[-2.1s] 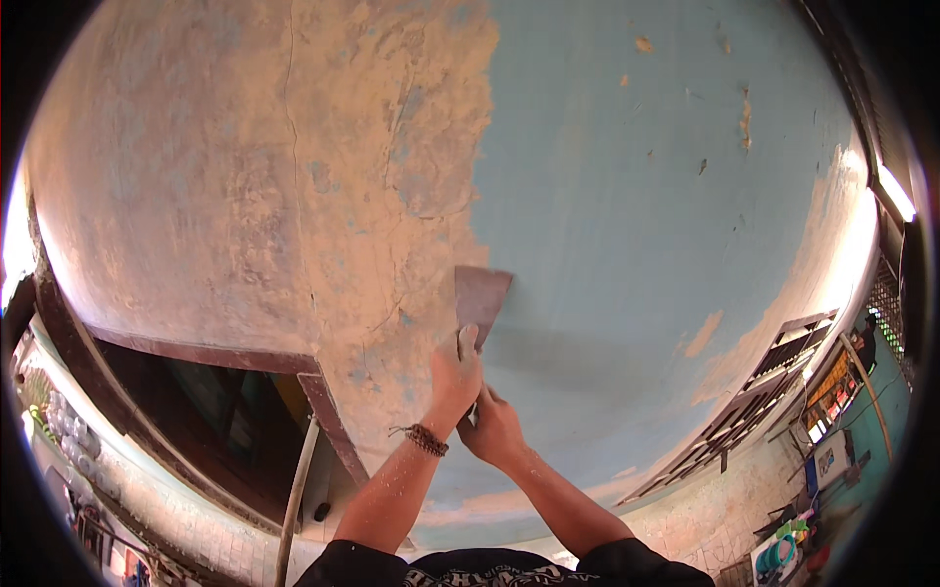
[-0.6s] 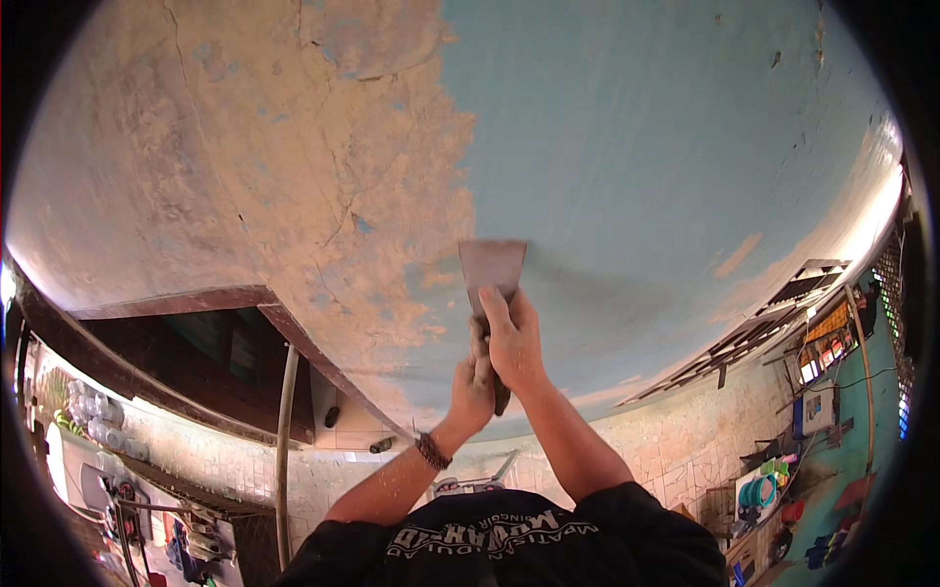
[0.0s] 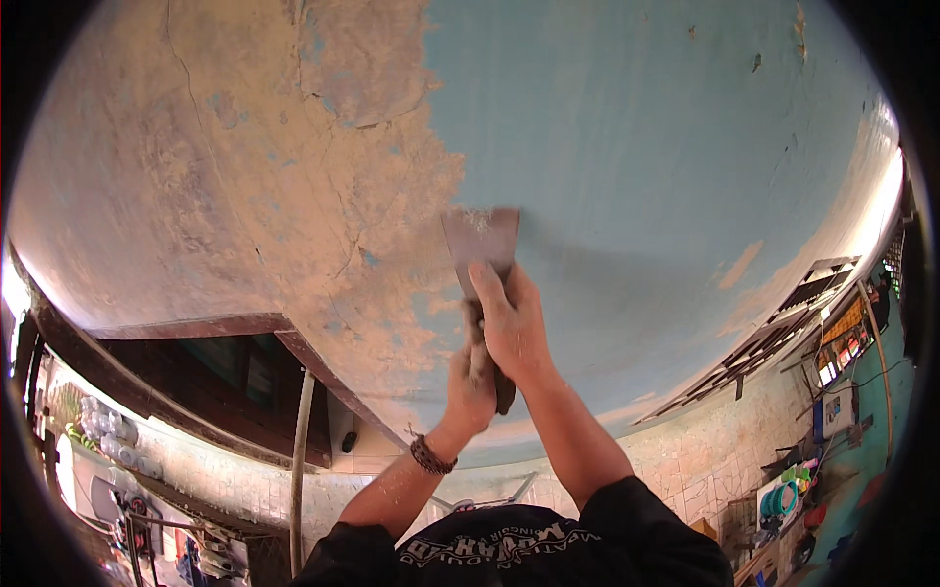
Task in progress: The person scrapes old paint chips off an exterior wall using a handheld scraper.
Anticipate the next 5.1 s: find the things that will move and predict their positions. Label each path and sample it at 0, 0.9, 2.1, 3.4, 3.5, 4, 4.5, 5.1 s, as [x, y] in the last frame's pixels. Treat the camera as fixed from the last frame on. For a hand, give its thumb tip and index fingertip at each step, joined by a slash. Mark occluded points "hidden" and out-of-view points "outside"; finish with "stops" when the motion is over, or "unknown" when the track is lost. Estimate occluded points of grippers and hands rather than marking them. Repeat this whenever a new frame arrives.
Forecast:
wide metal paint scraper: [485, 286] [492, 257] [487, 233] [491, 257] [496, 219] [490, 211] [480, 255] [479, 205]
left hand: [478, 338]/[474, 308] [491, 310]/[513, 303] [484, 285]/[516, 308] [487, 283]/[515, 308] [494, 262]/[521, 289] [492, 255]/[520, 285] [474, 278]/[508, 308] [475, 249]/[515, 284]
right hand: [481, 268]/[474, 286] [490, 237]/[481, 249] [480, 188]/[463, 210] [485, 189]/[474, 206] [490, 161]/[479, 179] [480, 155]/[467, 169] [469, 182]/[459, 190] [467, 149]/[459, 168]

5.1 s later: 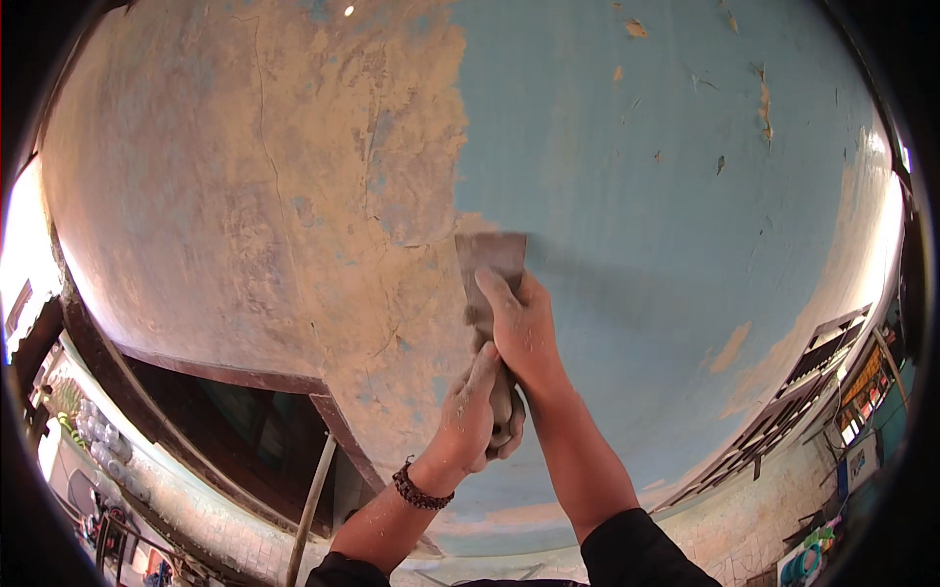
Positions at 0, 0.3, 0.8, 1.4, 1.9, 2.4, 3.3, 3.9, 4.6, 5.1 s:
wide metal paint scraper: [491, 311] [494, 306] [488, 314] [481, 290] [484, 246] [491, 219] [494, 194] [488, 139] [492, 139] [482, 75]
left hand: [486, 343]/[515, 371] [491, 337]/[518, 364] [479, 334]/[507, 362] [472, 313]/[502, 341] [473, 280]/[501, 311] [487, 249]/[514, 291] [482, 212]/[515, 249] [477, 163]/[511, 199] [486, 158]/[519, 180] [466, 94]/[499, 122]
right hand: [484, 270]/[478, 282] [490, 260]/[481, 274] [482, 258]/[476, 265] [475, 234]/[470, 247] [479, 198]/[473, 213] [484, 167]/[479, 188] [486, 133]/[484, 156] [473, 101]/[473, 120] [478, 78]/[473, 106] [469, 36]/[463, 56]

